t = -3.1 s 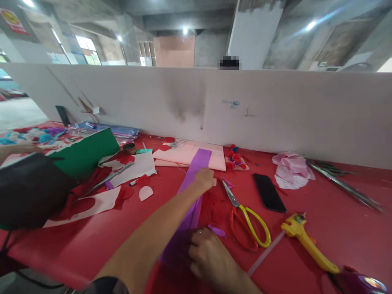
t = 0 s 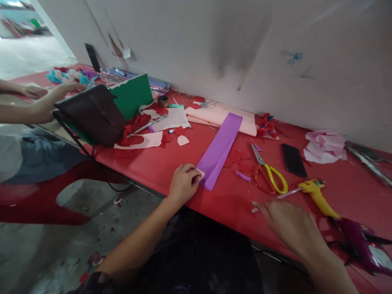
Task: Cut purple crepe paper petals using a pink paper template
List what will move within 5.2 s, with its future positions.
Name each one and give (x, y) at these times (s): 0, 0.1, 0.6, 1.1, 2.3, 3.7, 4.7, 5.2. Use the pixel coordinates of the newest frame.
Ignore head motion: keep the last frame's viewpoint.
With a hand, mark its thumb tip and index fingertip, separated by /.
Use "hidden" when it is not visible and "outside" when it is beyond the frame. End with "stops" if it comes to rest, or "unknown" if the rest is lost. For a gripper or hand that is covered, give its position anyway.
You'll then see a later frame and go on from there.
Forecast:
purple crepe paper strip: (220, 150) (221, 151) (224, 146) (226, 149) (225, 147) (216, 143) (210, 140) (210, 141)
pink paper petal template: (200, 173) (201, 175) (201, 173) (201, 173) (199, 178) (182, 172) stops
left hand: (197, 177)/(201, 177) (197, 177)/(201, 177) (197, 177)/(201, 177) (198, 177)/(201, 177) (200, 179)/(198, 177) (197, 189)/(197, 178) (185, 201)/(188, 187) (183, 190)/(187, 183)
right hand: (260, 204)/(268, 216) (252, 197)/(248, 198) (215, 179)/(207, 176) (224, 185)/(214, 184) (223, 186)/(216, 187) (208, 173)/(197, 169) (194, 168)/(197, 171) (192, 167)/(197, 169)

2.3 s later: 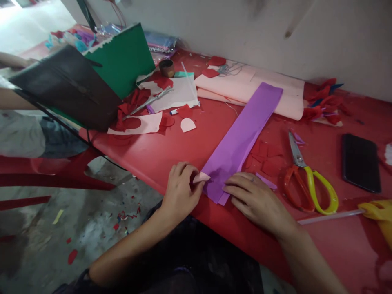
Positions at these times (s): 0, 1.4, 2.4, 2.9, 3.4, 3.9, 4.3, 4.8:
purple crepe paper strip: (244, 139) (230, 133) (220, 129) (220, 130) (223, 129) (224, 133) (226, 134) (227, 134)
pink paper petal template: (202, 177) (182, 165) (182, 165) (182, 165) (182, 165) (184, 164) (180, 165) (191, 178)
left hand: (202, 180)/(199, 178) (196, 192)/(198, 179) (180, 206)/(184, 190) (178, 193)/(183, 184) (181, 196)/(190, 189) (176, 168)/(180, 163) (173, 166)/(173, 161) (181, 176)/(181, 182)
right hand: (232, 194)/(223, 192) (214, 173)/(199, 166) (197, 164)/(201, 167) (194, 162)/(201, 166) (194, 163)/(200, 166) (197, 179)/(191, 177) (198, 179)/(191, 174) (197, 179)/(188, 172)

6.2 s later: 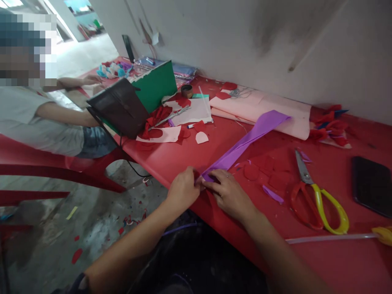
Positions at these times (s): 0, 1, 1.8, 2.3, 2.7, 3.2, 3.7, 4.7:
purple crepe paper strip: (244, 144) (248, 145) (242, 147) (237, 144) (236, 144) (236, 144) (234, 144) (257, 135)
pink paper petal template: (202, 182) (201, 182) (197, 170) (189, 169) (189, 170) (191, 171) (190, 171) (238, 149)
red and yellow scissors: (312, 189) (312, 189) (323, 191) (235, 225) (214, 207) (212, 205) (210, 203) (304, 158)
left hand: (200, 180)/(198, 174) (200, 181)/(201, 175) (198, 170)/(195, 157) (188, 169)/(185, 159) (188, 171)/(186, 162) (190, 171)/(187, 163) (189, 171)/(186, 162) (243, 149)/(236, 129)
right hand: (214, 186)/(202, 182) (221, 187)/(208, 180) (327, 214)/(326, 197) (255, 222)/(247, 207) (223, 218)/(214, 225) (208, 209)/(203, 215) (209, 210)/(212, 203) (274, 162)/(287, 152)

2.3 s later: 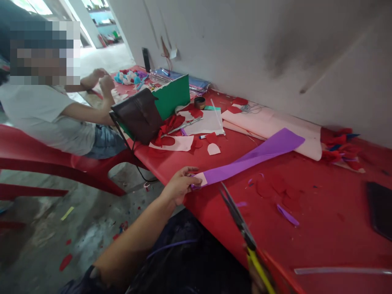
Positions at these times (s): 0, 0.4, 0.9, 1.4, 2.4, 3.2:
purple crepe paper strip: (251, 159) (251, 160) (250, 160) (249, 159) (275, 154) (275, 154)
pink paper petal template: (200, 180) (200, 181) (202, 182) (201, 182) (261, 166) (310, 181)
red and yellow scissors: (250, 245) (231, 225) (227, 222) (226, 220) (325, 183) (357, 196)
purple crepe paper petal: hidden hidden hidden hidden (249, 160) (310, 171)
left hand: (201, 181)/(198, 170) (201, 182)/(199, 172) (204, 183)/(201, 174) (202, 183)/(199, 173) (267, 168)/(256, 146) (319, 184)/(312, 167)
right hand: (272, 245)/(262, 227) (241, 238)/(227, 243) (223, 225)/(214, 230) (225, 227)/(224, 218) (298, 184)/(308, 174) (324, 185)/(343, 178)

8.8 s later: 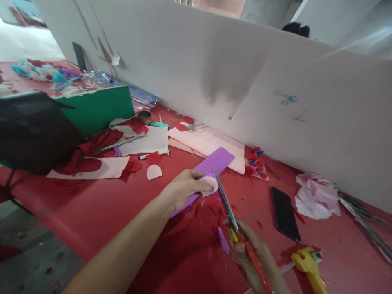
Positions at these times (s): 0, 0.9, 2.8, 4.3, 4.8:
red and yellow scissors: (236, 232) (237, 229) hidden hidden (255, 214)
left hand: (215, 189)/(215, 186) (217, 179)/(214, 181) (216, 192)/(215, 186) (214, 194)/(212, 194) (216, 190)/(217, 189)

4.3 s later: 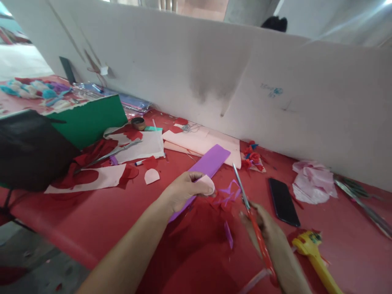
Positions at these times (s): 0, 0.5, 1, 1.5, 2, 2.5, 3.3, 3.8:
purple crepe paper strip: (205, 167) (205, 167) (205, 167) (205, 167) (205, 167) (205, 167) (205, 167) (190, 183)
pink paper petal template: (206, 185) (210, 180) (220, 190) (226, 195) (224, 198) (230, 196) (231, 196) (202, 220)
purple crepe paper petal: hidden hidden hidden hidden (226, 190) (194, 174) (175, 171) (175, 171)
left hand: (210, 189)/(208, 190) (213, 185)/(214, 185) (228, 200)/(225, 189) (224, 190)/(224, 195) (219, 191)/(219, 194) (194, 171)/(195, 176) (130, 200)/(135, 195) (148, 227)/(149, 225)

